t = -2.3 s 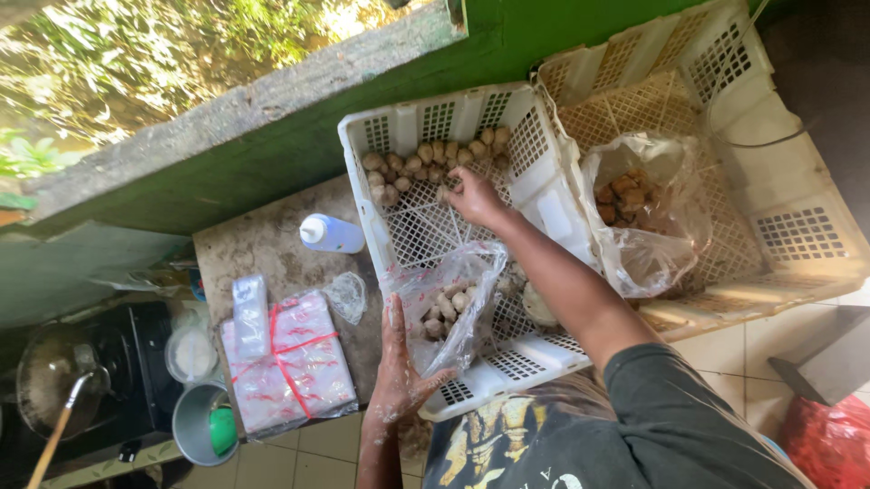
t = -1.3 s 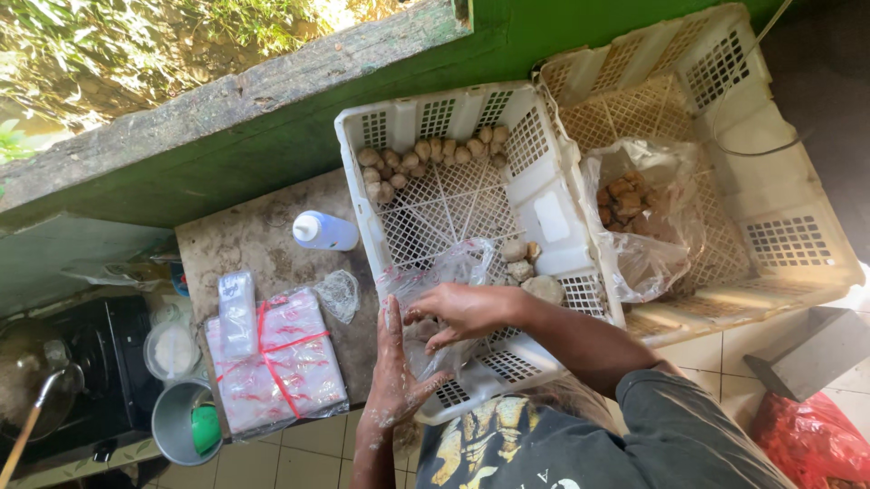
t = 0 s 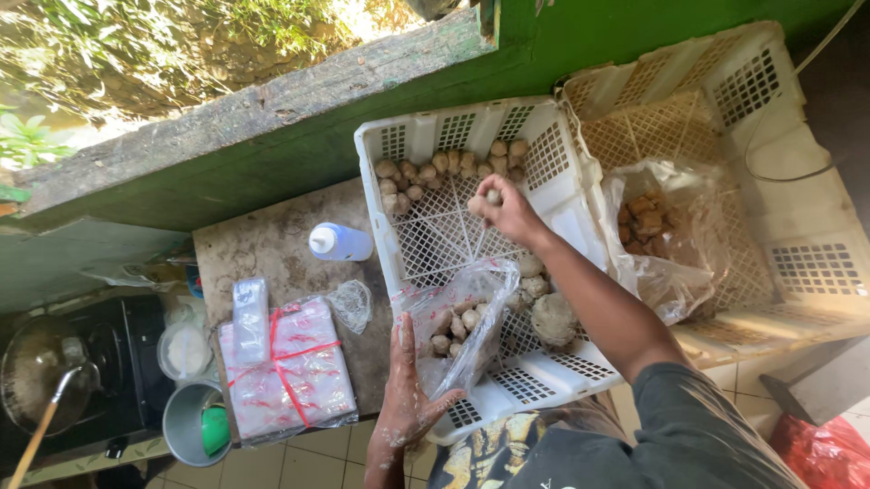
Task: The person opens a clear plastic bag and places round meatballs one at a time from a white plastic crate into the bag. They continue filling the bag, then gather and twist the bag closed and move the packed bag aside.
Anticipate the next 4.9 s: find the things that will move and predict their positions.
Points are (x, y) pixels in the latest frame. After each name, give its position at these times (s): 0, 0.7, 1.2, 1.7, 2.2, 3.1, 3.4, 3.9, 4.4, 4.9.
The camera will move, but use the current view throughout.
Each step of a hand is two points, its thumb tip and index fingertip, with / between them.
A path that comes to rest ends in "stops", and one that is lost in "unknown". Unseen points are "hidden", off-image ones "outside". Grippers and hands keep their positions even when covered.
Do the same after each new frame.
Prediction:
round grey meatball: hidden hidden hidden (464, 180) (457, 306) hidden hidden hidden hidden hidden
round grey meatball: hidden hidden hidden hidden hidden (496, 193) (470, 228) (442, 342) hidden hidden
round grey meatball: hidden hidden hidden hidden hidden hidden hidden (530, 242) (505, 237) (483, 233)
right hand: (466, 208)/(475, 201) (446, 358)/(433, 339) (448, 185)/(469, 146) (450, 172)/(467, 164) (442, 315)/(439, 309) (483, 193)/(489, 165) (463, 245)/(452, 230) (439, 368)/(420, 331) (521, 234)/(517, 213) (478, 249)/(475, 234)

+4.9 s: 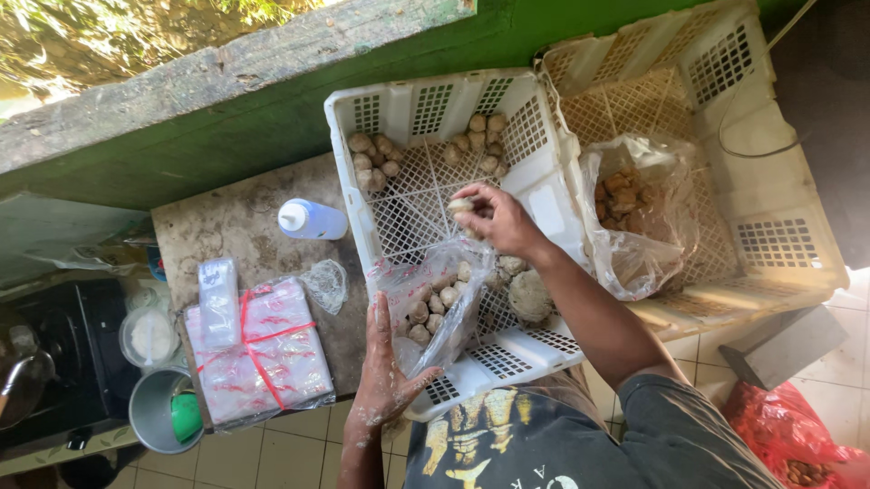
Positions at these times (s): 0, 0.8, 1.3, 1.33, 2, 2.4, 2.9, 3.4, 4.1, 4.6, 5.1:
clear plastic bag with red print: (435, 304) (431, 300) (433, 299) (433, 299) (435, 307) (439, 303) (449, 312) (464, 295) (457, 283) (457, 277) (445, 279)
round grey meatball: hidden hidden (477, 177) (476, 172) (455, 283) hidden hidden hidden hidden hidden hidden
round grey meatball: hidden hidden hidden hidden hidden hidden hidden hidden hidden (484, 127) (470, 270)
left hand: (443, 374)/(377, 293) (444, 372)/(377, 292) (444, 372)/(376, 291) (444, 372)/(376, 291) (445, 373)/(384, 296) (447, 374)/(383, 298) (392, 339)/(387, 329) (366, 322)/(356, 296) (393, 345)/(390, 335) (384, 332)/(394, 326) (385, 328)/(397, 330)
right hand: (456, 225)/(453, 209) (458, 181)/(466, 159) (466, 181)/(470, 156) (465, 179)/(470, 156) (432, 297)/(418, 288) (449, 270)/(456, 242) (531, 252)/(525, 256) (580, 254)/(575, 265) (470, 137)/(484, 100) (471, 124)/(473, 120) (458, 273)/(447, 253)

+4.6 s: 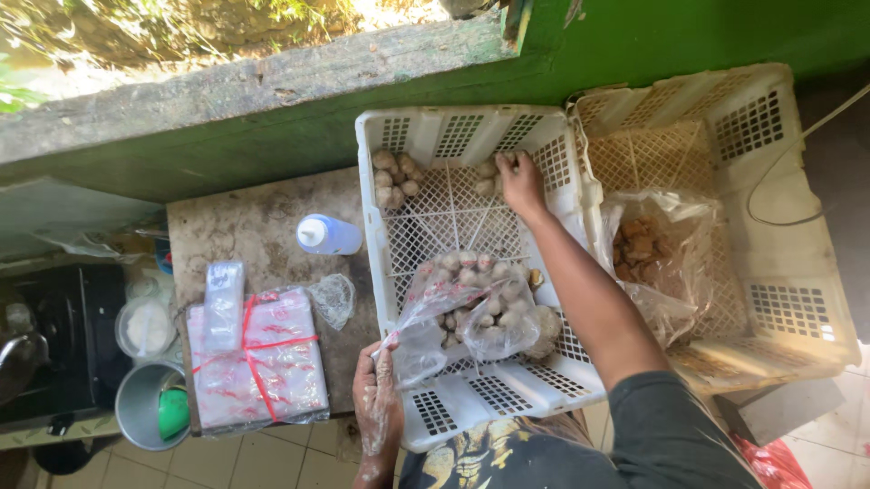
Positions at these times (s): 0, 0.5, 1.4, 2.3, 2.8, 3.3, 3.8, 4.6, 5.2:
round grey meatball: (507, 159) (478, 300) hidden hidden hidden hidden hidden hidden hidden
round grey meatball: hidden (512, 215) (484, 221) hidden hidden hidden hidden hidden hidden
handful of grey meatballs: hidden hidden hidden (408, 188) (440, 191) (458, 337) (463, 296) hidden hidden
left hand: (386, 355)/(397, 349) (388, 352)/(400, 356) (386, 348)/(401, 355) (389, 342)/(405, 351) (390, 332)/(405, 342) (387, 334)/(401, 347) stops
right hand: (495, 155)/(497, 150) (466, 303)/(457, 280) (469, 233)/(469, 225) (399, 190)/(393, 147) (435, 186)/(431, 167) (457, 310)/(437, 316) (490, 280)/(466, 280) (490, 203)/(511, 176) (474, 245)/(482, 230)

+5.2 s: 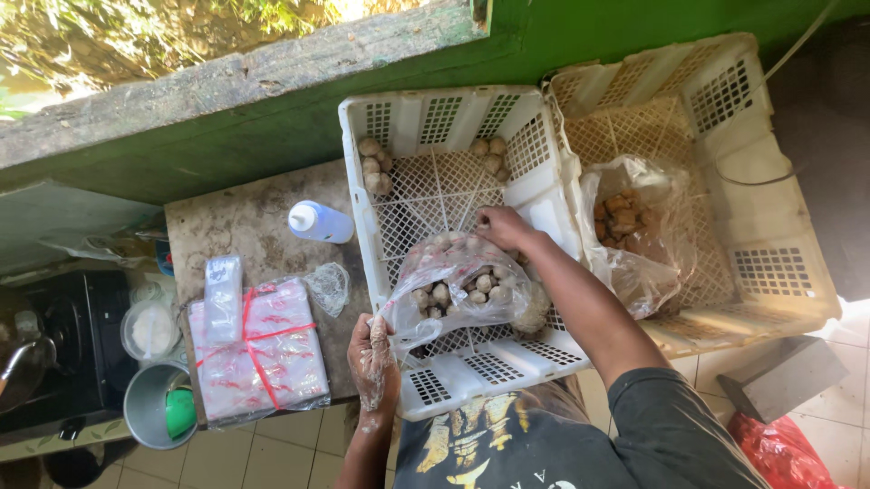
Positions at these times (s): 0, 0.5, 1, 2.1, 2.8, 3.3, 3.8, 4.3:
clear plastic bag with red print: (457, 285) (455, 286) (445, 299) (453, 291) (443, 294) (461, 288) (452, 287) (450, 283)
handful of grey meatballs: hidden hidden hidden hidden (372, 186) (437, 217) (488, 270) hidden
left hand: (378, 319)/(389, 335) (377, 316)/(388, 330) (374, 323)/(383, 313) (395, 332)/(389, 309) (404, 327)/(399, 305) stops
right hand: (464, 230)/(471, 216) (456, 218)/(466, 215) (437, 266)/(430, 255) (445, 301)/(423, 281) (369, 199)/(357, 155) (435, 222)/(426, 220) (474, 276)/(470, 264) (471, 312)/(474, 279)

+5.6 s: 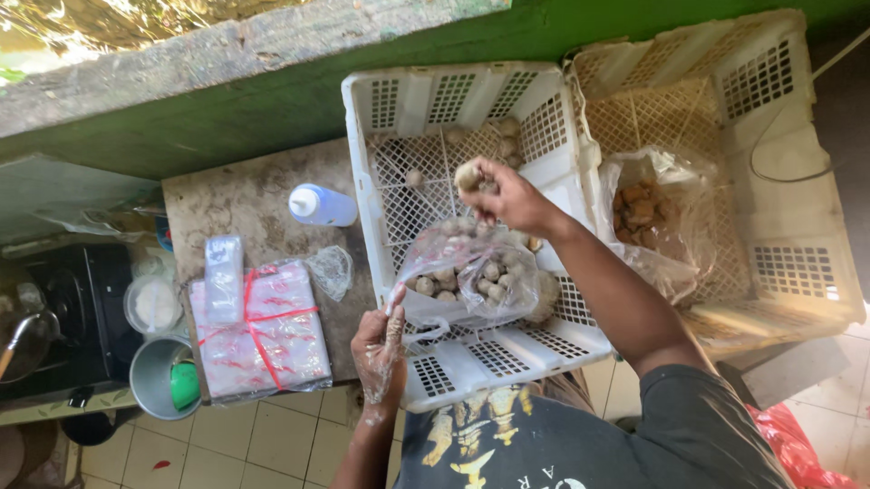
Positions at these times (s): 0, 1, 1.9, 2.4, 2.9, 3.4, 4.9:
clear plastic bag with red print: (469, 274) (467, 275) (468, 273) (449, 277) (470, 279) (481, 213) (485, 219)
round grey meatball: hidden (504, 185) (486, 167) hidden hidden hidden hidden
left hand: (402, 313)/(397, 290) (383, 317)/(384, 296) (393, 316)/(390, 293) (382, 318)/(381, 297) (400, 301)/(412, 275) (293, 175)/(310, 189) (445, 255)/(451, 219)
right hand: (463, 200)/(460, 188) (502, 210)/(507, 202) (472, 164)/(485, 156) (458, 278)/(457, 255) (495, 326)/(492, 283) (561, 206)/(577, 204) (505, 322)/(494, 299)

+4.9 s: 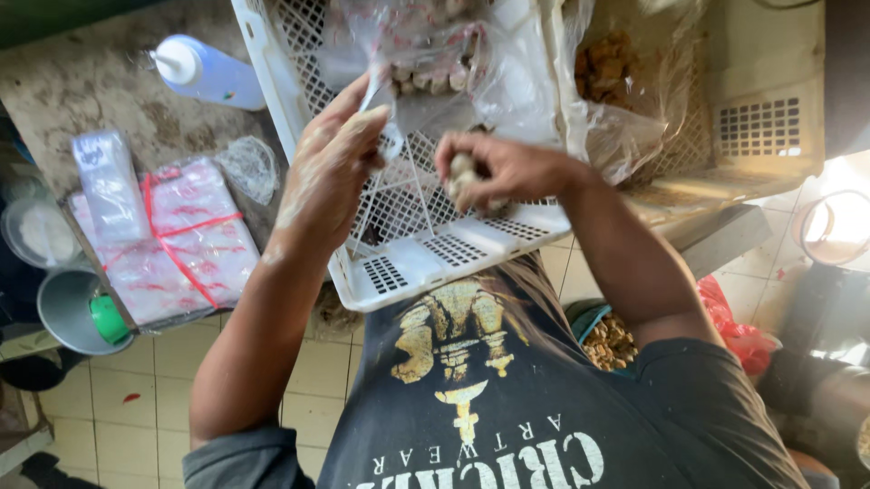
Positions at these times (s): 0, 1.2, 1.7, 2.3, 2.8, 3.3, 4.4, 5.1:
clear plastic bag with red print: (424, 61) (383, 171) (376, 179) (386, 180) (389, 162) (410, 170) (388, 197) (434, 182)
handful of grey meatballs: (464, 178) (571, 99) (497, 145) (464, 128) hidden hidden hidden hidden
left hand: (375, 111)/(381, 69) (157, 268)/(223, 210) (183, 329)/(240, 265) (208, 314)/(266, 248) (254, 220)/(312, 172) (207, 194)/(268, 152) (153, 339)/(227, 268) (277, 227)/(335, 166)
right hand: (458, 202)/(445, 177) (552, 95)/(550, 84) (477, 159)/(481, 145) (449, 135)/(446, 142) (431, 235)/(421, 192) (522, 234)/(540, 228) (433, 150)/(418, 138) (450, 198)/(437, 142)

